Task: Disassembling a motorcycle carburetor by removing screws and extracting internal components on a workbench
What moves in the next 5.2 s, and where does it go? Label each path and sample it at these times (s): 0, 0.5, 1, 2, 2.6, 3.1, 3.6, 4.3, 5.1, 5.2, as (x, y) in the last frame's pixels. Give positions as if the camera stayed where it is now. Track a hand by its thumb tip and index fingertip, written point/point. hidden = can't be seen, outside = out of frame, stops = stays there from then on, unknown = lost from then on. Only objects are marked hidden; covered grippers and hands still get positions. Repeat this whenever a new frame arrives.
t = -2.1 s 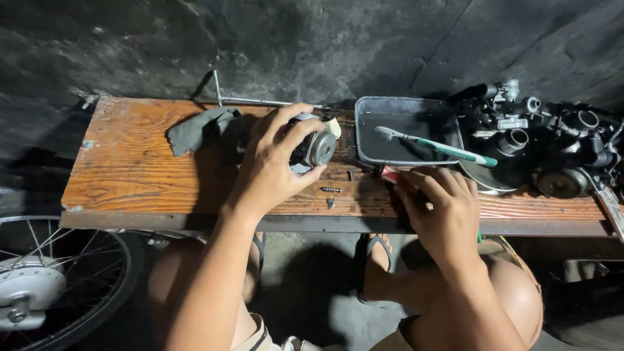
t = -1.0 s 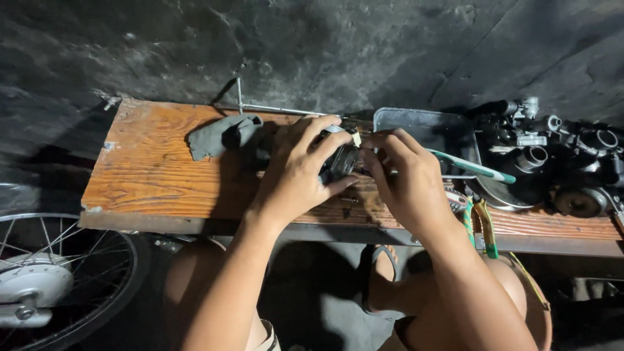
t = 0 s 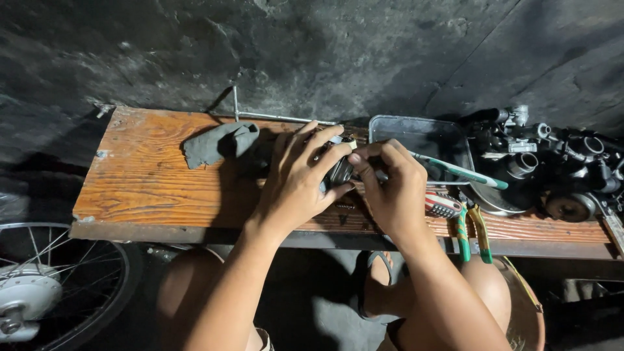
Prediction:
flag-pattern screwdriver: (433, 203) (433, 203) (414, 201) (422, 187) (426, 179) (428, 177) (432, 176) (431, 181) (429, 178) (426, 175)
right hand: (351, 155)/(357, 156) (411, 202)/(415, 191) (410, 213)/(420, 207) (418, 202)/(426, 187) (438, 191)/(452, 181) (458, 184)/(470, 170) (468, 195)/(487, 170) (466, 190)/(477, 173) (464, 194)/(465, 176) (480, 175)/(461, 174)

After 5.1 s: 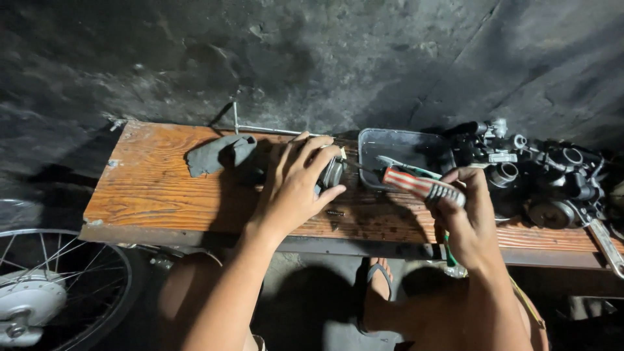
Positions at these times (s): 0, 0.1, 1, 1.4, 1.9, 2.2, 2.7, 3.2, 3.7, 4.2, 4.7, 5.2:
right hand: (444, 198)/(446, 181) (458, 180)/(442, 179) (450, 203)/(451, 172) (461, 184)/(443, 187) (467, 180)/(442, 158) (471, 183)/(454, 149) (454, 188)/(450, 146) (457, 183)/(443, 173) (454, 174)/(442, 172) (454, 182)/(449, 164) (456, 182)/(446, 186) (459, 179)/(440, 199)

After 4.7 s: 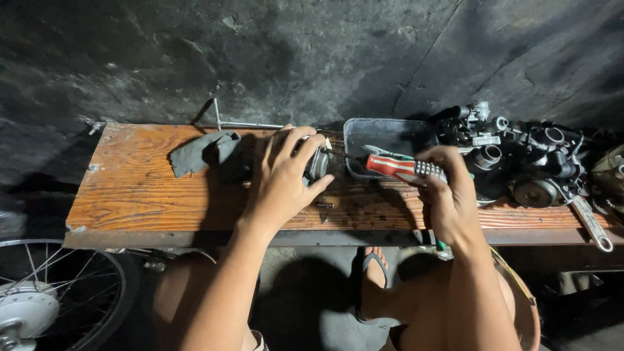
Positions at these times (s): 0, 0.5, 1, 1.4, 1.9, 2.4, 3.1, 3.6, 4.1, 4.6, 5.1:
right hand: (441, 169)/(431, 173) (444, 166)/(427, 186) (428, 180)/(433, 144) (443, 171)/(440, 142) (433, 189)/(420, 147) (435, 179)/(451, 122) (442, 163)/(413, 153) (433, 179)/(436, 149) (447, 174)/(441, 153) (435, 180)/(432, 152) (437, 166)/(412, 153)

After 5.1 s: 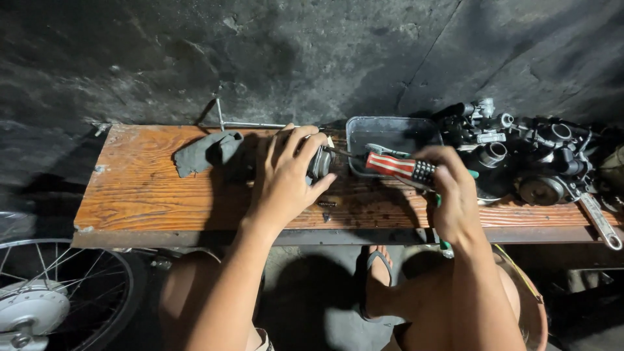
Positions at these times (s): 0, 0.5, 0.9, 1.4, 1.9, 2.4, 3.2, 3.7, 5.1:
right hand: (440, 165)/(415, 152) (442, 164)/(423, 149) (439, 162)/(427, 146) (438, 168)/(433, 146) (434, 181)/(436, 149) (441, 161)/(424, 174) (443, 170)/(435, 152) (446, 166)/(427, 154) (426, 182)/(427, 154)

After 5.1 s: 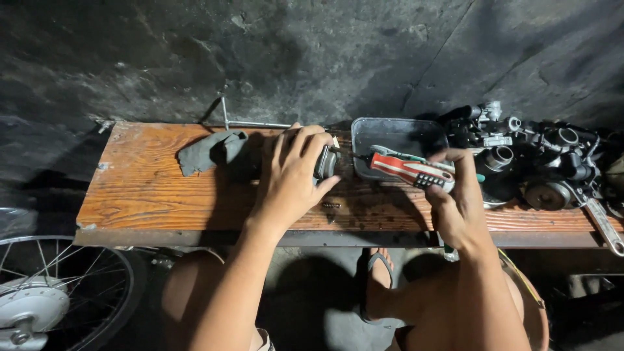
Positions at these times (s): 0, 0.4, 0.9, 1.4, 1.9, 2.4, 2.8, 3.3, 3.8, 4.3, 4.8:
flag-pattern screwdriver: (389, 165) (389, 163) (389, 163) (389, 164) (388, 166) (388, 165) (387, 165) (388, 165) (388, 165) (387, 165) (407, 166)
right hand: (433, 184)/(435, 156) (450, 169)/(439, 150) (440, 176)/(437, 150) (438, 172)/(434, 152) (434, 171)/(419, 162) (444, 168)/(428, 176) (422, 179)/(423, 164) (432, 164)/(422, 171) (420, 173)/(421, 164) (427, 164)/(422, 182) (452, 167)/(449, 171)

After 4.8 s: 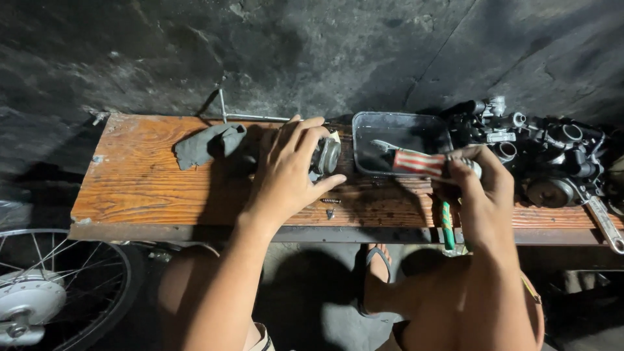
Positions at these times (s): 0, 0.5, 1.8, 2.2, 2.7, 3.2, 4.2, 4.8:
flag-pattern screwdriver: (409, 162) (372, 186) (361, 187) (361, 187) (361, 187) (361, 187) hidden hidden
metal carburetor: (315, 151) (294, 145) stops
grey cloth scrap: (209, 144) (209, 144) (203, 142) (249, 159) (297, 160) (324, 178) (334, 168) (324, 186)
screw with coil spring: (331, 201) hidden (309, 184) (298, 175) (329, 165) (338, 165) (335, 163) (325, 157)
left hand: (341, 179)/(326, 139) (337, 193)/(336, 187) (225, 154)/(198, 128) (243, 170)/(225, 151) (287, 153)/(282, 137) (328, 169)/(335, 158) (319, 161)/(325, 159) (310, 156)/(316, 156)
right hand: (455, 163)/(452, 167) (395, 207)/(404, 185) (310, 193)/(313, 189) (299, 182)/(301, 181) (332, 171)/(336, 167) (343, 170)/(347, 160) (348, 172)/(362, 165) (346, 163)/(352, 152)

